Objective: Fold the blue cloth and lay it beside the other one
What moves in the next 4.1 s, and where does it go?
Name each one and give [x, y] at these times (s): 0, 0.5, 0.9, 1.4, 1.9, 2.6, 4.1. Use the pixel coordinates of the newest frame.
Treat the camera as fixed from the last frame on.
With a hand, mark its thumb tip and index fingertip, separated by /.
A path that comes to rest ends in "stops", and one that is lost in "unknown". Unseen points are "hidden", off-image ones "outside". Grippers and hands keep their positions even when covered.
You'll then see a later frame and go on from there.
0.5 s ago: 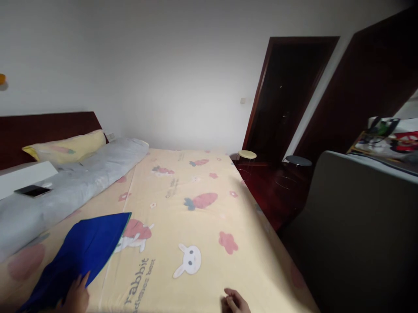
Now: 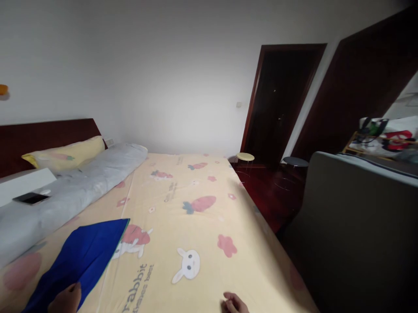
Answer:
blue cloth with white tag: [80, 263] [137, 269] [191, 275] [192, 277] [192, 277] [191, 276] [199, 240]

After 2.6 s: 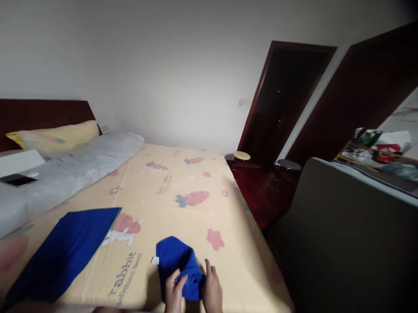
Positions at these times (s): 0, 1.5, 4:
blue cloth with white tag: [178, 265] [189, 233] [188, 244]
left hand: [185, 270]/[182, 268] [153, 213]/[153, 212] unknown
right hand: [202, 280]/[202, 270] [228, 215]/[227, 223] [243, 228]/[242, 226]

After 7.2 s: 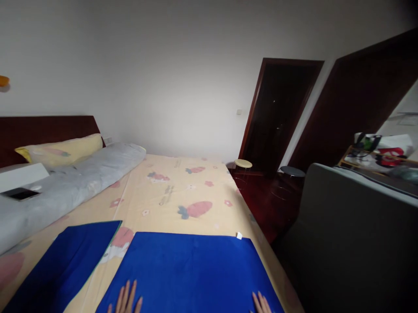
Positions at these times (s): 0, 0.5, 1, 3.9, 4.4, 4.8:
blue cloth with white tag: [192, 274] [192, 274] [192, 274] [192, 274] [192, 274] [196, 252]
left hand: [147, 303]/[146, 279] [195, 289]/[200, 270] [153, 281]/[152, 265] [201, 257]/[200, 242] [193, 236]/[196, 233] [184, 206]/[182, 209]

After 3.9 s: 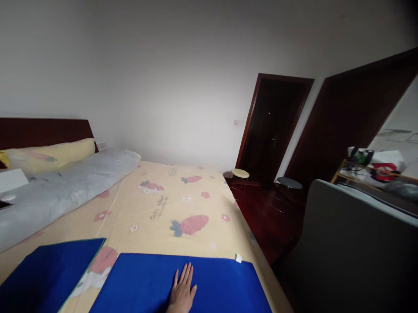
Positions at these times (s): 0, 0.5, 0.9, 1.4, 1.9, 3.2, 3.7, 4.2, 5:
blue cloth with white tag: [182, 285] [182, 285] [189, 281] [164, 279] [173, 282] [174, 224] [177, 285] [175, 305] [177, 284]
left hand: [195, 283]/[193, 264] [187, 256]/[190, 252] [177, 222]/[175, 226] [128, 222]/[125, 218] [123, 233]/[123, 221] [139, 196]/[137, 198] outside outside outside

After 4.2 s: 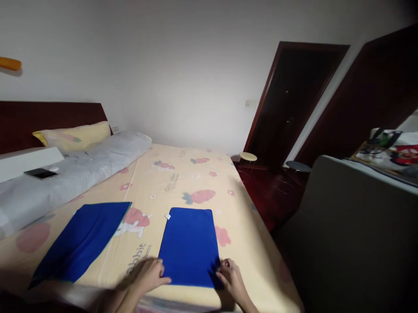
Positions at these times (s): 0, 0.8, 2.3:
blue cloth with white tag: [189, 247] [190, 235] [190, 235]
left hand: [164, 280]/[160, 279] [177, 269]/[181, 252] [183, 225]/[185, 215]

